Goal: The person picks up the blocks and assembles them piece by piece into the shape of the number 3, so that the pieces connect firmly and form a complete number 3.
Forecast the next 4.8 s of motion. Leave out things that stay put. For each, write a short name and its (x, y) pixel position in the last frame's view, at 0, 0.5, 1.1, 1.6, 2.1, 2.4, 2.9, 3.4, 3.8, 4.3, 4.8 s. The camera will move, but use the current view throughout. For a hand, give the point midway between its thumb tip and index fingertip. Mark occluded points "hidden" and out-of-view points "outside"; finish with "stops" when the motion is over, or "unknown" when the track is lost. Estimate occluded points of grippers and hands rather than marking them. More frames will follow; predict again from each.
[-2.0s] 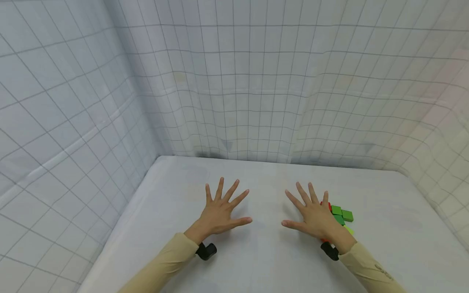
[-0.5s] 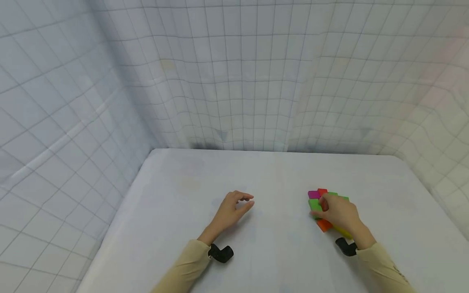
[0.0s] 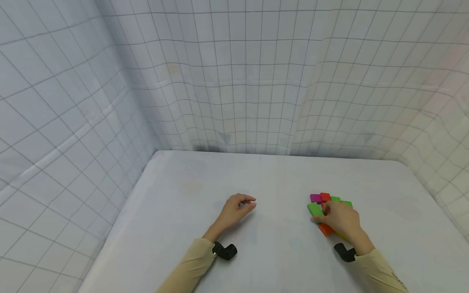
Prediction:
long green block: (316, 211) (304, 211) (280, 204) (272, 204) (268, 205) stops
magenta square block: (315, 198) (315, 198) (315, 198) (315, 198) (315, 198) (315, 198) (315, 198) (315, 198) (315, 198) (314, 201) (294, 205)
right hand: (311, 219) (298, 216) (275, 206) (267, 205) (262, 206) (261, 206) (262, 205) (298, 197) (310, 202) (307, 203) (287, 207)

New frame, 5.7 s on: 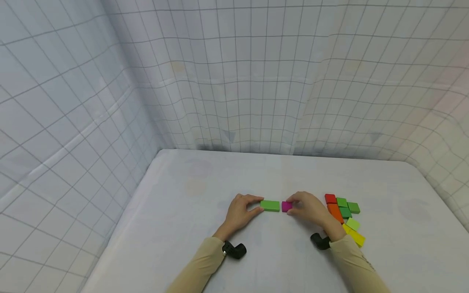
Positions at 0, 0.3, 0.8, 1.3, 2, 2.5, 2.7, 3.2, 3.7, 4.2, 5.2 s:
red square block: (331, 199) (331, 199) (331, 199) (331, 199) (331, 199) (331, 199) (330, 197) (325, 195) (308, 194) (303, 195) (290, 196)
right hand: (279, 208) (278, 208) (277, 208) (276, 207) (298, 197) (318, 194) (318, 198) (313, 197) (297, 196) (293, 194) (282, 194)

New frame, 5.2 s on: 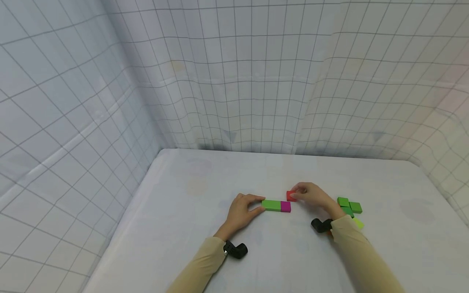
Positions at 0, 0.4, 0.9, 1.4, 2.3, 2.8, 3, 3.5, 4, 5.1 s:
orange square block: (335, 230) (335, 230) (335, 230) (335, 230) (335, 230) (335, 230) (335, 230) (335, 228) (322, 229) (297, 223)
right hand: (283, 194) (283, 196) (282, 196) (282, 197) (288, 193) (316, 192) (323, 204) (330, 230) (316, 231) (292, 224)

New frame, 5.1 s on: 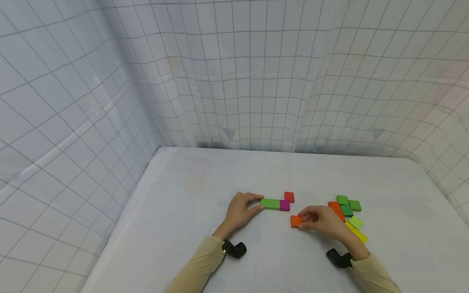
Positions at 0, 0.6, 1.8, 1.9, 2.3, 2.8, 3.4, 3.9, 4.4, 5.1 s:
right hand: (291, 222) (288, 219) (286, 216) (286, 216) (286, 216) (287, 215) (292, 223) (314, 208) (332, 199) (331, 197)

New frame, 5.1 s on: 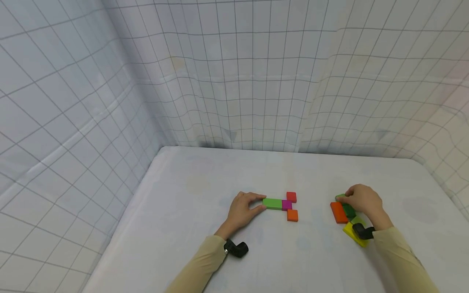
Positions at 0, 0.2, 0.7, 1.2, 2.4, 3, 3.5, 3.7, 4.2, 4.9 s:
green square block: (341, 198) (336, 196) (323, 200) (317, 214) (304, 230) (295, 230) stops
right hand: (334, 199) (328, 196) (315, 200) (308, 215) (297, 235) (289, 235) stops

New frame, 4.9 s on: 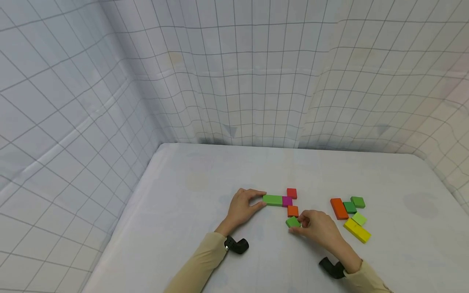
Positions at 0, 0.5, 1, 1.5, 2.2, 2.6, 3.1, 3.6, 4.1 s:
long orange block: (339, 208) (339, 208) (339, 208) (339, 208) (340, 206) (335, 207) (323, 214) (324, 223) (323, 240)
right hand: (287, 228) (290, 230) (290, 229) (298, 227) (329, 208) (326, 209) (315, 216) (317, 230) (316, 245)

